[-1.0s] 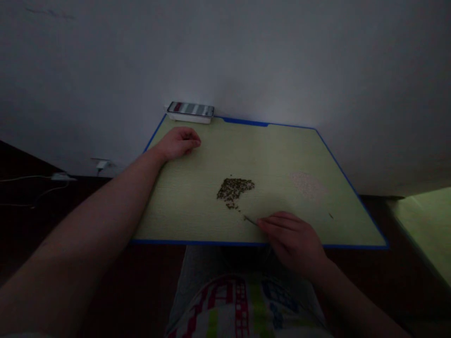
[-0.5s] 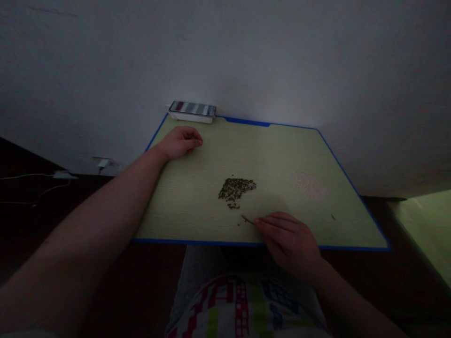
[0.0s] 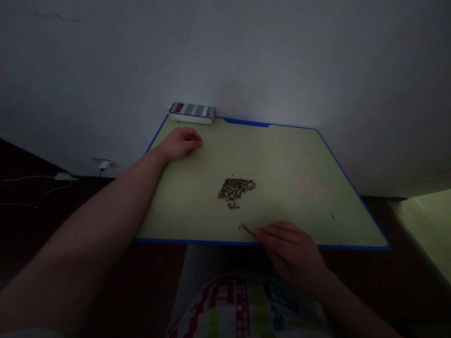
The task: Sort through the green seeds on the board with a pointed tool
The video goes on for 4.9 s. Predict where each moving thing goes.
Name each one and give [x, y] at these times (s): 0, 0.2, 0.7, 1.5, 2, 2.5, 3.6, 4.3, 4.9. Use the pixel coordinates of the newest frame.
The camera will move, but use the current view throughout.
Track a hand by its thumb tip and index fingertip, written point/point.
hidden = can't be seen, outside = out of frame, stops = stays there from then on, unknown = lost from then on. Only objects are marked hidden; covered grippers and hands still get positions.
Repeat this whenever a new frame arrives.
clear plastic protractor: [252, 233] [249, 233] [246, 231] [218, 227] [250, 215] [247, 215] [277, 200] [249, 210] [247, 214]
right hand: [268, 242]/[253, 236] [265, 240]/[250, 235] [253, 225]/[243, 228] [219, 250]/[210, 237] [261, 236]/[245, 222] [259, 236]/[245, 223] [287, 211]/[275, 203] [266, 220]/[247, 215] [262, 219]/[245, 216]

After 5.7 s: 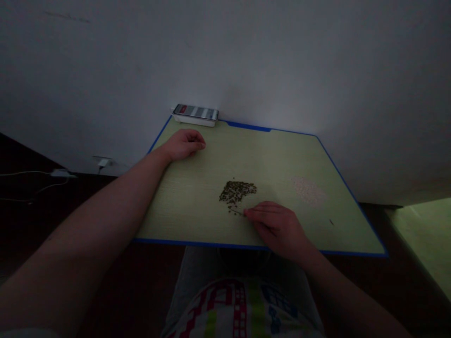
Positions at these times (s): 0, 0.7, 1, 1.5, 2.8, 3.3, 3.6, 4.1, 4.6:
clear plastic protractor: [240, 213] [232, 218] [239, 224] [225, 237] [253, 227] [246, 223] [231, 217] [246, 236] [248, 242]
right hand: [253, 217]/[237, 216] [246, 222]/[231, 221] [256, 224]/[241, 226] [235, 251]/[226, 247] [264, 221]/[250, 218] [258, 218]/[245, 213] [242, 213]/[228, 209] [256, 229]/[242, 229] [266, 246]/[247, 241]

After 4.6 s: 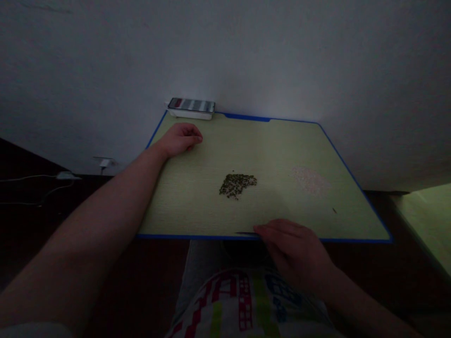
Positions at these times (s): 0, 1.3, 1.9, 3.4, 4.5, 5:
clear plastic protractor: [249, 233] [259, 158] [250, 160] [246, 179] [243, 193] [240, 195]
right hand: [267, 236]/[248, 232] [266, 163]/[259, 155] [260, 160]/[254, 157] [253, 179]/[241, 176] [250, 194]/[240, 196] [251, 197]/[241, 199]

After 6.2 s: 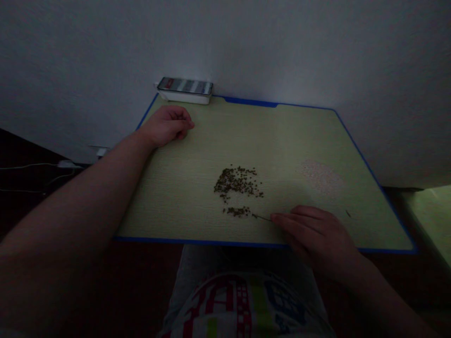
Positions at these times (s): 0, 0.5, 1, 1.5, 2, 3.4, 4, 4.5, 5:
clear plastic protractor: [265, 219] [268, 213] [255, 222] [257, 226] [258, 224] [261, 214] [256, 221] [249, 231] [262, 216]
right hand: [288, 225]/[271, 220] [286, 222]/[272, 216] [277, 230]/[259, 224] [280, 236]/[259, 229] [282, 233]/[265, 227] [280, 224]/[269, 218] [280, 231]/[264, 224] [272, 237]/[255, 232] [283, 225]/[264, 216]

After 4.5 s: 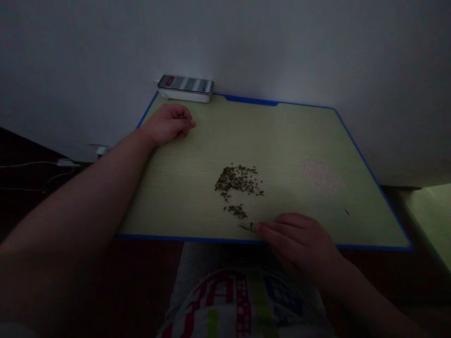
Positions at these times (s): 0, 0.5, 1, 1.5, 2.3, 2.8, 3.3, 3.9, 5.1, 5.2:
clear plastic protractor: [249, 229] [262, 215] [262, 225] [263, 232] [255, 229] [260, 213] [253, 229] [256, 234] [247, 226] [251, 223]
right hand: [272, 236]/[255, 230] [282, 223]/[264, 215] [289, 232]/[265, 226] [287, 238]/[267, 235] [280, 237]/[262, 231] [281, 223]/[267, 215] [277, 236]/[259, 232] [283, 239]/[263, 236] [271, 235]/[252, 228] [272, 232]/[255, 226]

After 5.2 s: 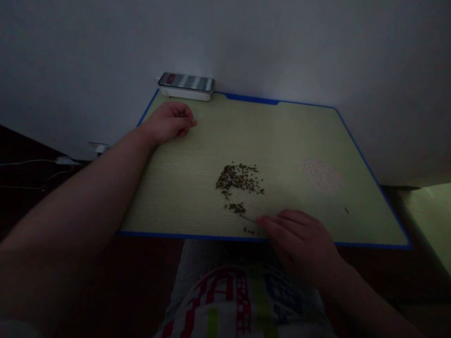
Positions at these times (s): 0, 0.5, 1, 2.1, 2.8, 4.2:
clear plastic protractor: [252, 221] [253, 220] [250, 216] [251, 224] [253, 208] [256, 212]
right hand: [273, 229]/[256, 223] [276, 229]/[259, 224] [270, 226]/[255, 219] [270, 231]/[256, 226] [273, 215]/[257, 208] [275, 223]/[260, 215]

